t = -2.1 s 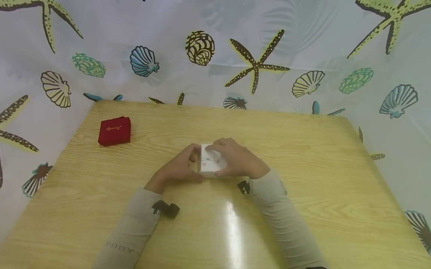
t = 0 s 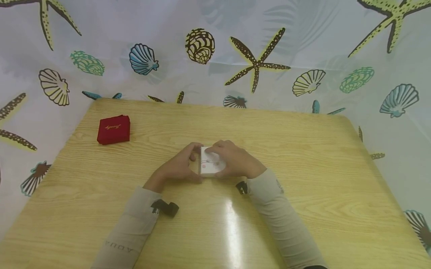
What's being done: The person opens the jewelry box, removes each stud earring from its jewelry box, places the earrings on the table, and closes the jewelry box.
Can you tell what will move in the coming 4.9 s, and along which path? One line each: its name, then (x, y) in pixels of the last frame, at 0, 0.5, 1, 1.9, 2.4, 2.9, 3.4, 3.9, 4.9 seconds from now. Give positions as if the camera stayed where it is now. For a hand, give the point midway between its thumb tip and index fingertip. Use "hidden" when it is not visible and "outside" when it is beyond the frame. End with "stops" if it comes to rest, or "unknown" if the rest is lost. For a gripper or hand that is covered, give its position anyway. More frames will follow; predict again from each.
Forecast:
white jewelry box lid: (213, 161) (213, 161) (213, 161) (226, 151) (237, 140) (246, 139) (251, 136) (254, 137) (254, 139)
white jewelry box base: (213, 176) (213, 175) (213, 176) (225, 166) (235, 154) (244, 153) (249, 149) (252, 150) (252, 152)
left hand: (205, 160) (205, 160) (205, 160) (206, 156) (199, 156) (185, 153) (170, 149) (152, 140) (125, 125)
right hand: (212, 162) (212, 162) (212, 161) (225, 152) (236, 142) (244, 139) (249, 136) (250, 137) (251, 139)

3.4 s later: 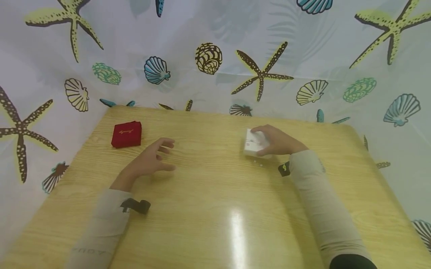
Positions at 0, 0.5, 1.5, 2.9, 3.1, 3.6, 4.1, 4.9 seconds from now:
red jewelry box lid: (127, 133) (127, 133) (127, 133) (127, 133) (127, 133) (129, 133) (134, 136) (143, 141)
red jewelry box base: (127, 145) (127, 145) (127, 145) (129, 145) (129, 145) (130, 146) (135, 148) (145, 153)
left hand: (178, 153) (162, 143) (138, 129) (129, 133) (129, 133) (129, 135) (134, 136) (144, 141)

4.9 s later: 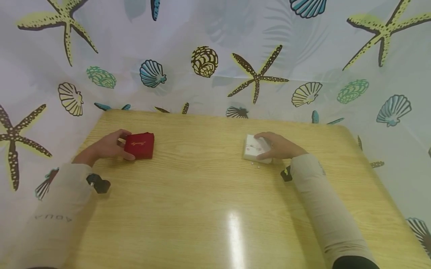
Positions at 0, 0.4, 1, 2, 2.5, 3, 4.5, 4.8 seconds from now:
red jewelry box lid: (139, 144) (145, 147) (156, 152) (169, 158) (179, 163) (187, 166) (209, 175) (209, 175)
red jewelry box base: (141, 157) (146, 160) (157, 165) (170, 172) (180, 177) (187, 180) (209, 189) (209, 190)
left hand: (140, 145) (146, 147) (156, 152) (169, 158) (177, 161) (184, 164) (202, 173) (202, 174)

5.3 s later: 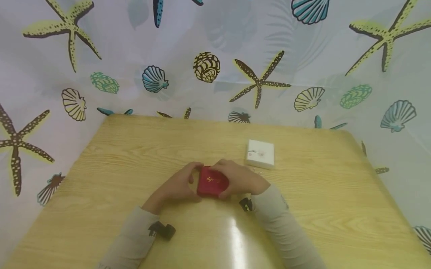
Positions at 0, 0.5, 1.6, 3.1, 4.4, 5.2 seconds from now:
red jewelry box lid: (213, 180) (212, 180) (212, 177) (214, 174) (228, 148) (229, 149)
red jewelry box base: (210, 195) (210, 196) (210, 193) (213, 193) (214, 182) (214, 181)
right hand: (215, 181) (212, 181) (211, 180) (213, 176) (227, 150) (228, 151)

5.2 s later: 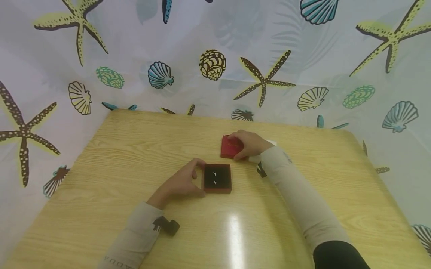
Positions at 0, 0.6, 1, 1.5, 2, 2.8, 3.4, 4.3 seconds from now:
right hand: (232, 148) (230, 152) (222, 167) (217, 172) (216, 174) (217, 173) (217, 169) (220, 170)

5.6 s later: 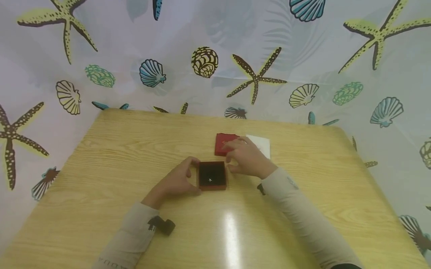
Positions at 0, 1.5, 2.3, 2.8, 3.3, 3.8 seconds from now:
small silver stud earring: (227, 164) (244, 168) (246, 168) (245, 168) (245, 167) hidden
right hand: (229, 163) (245, 165) (246, 165) (247, 166) (246, 164) (239, 159)

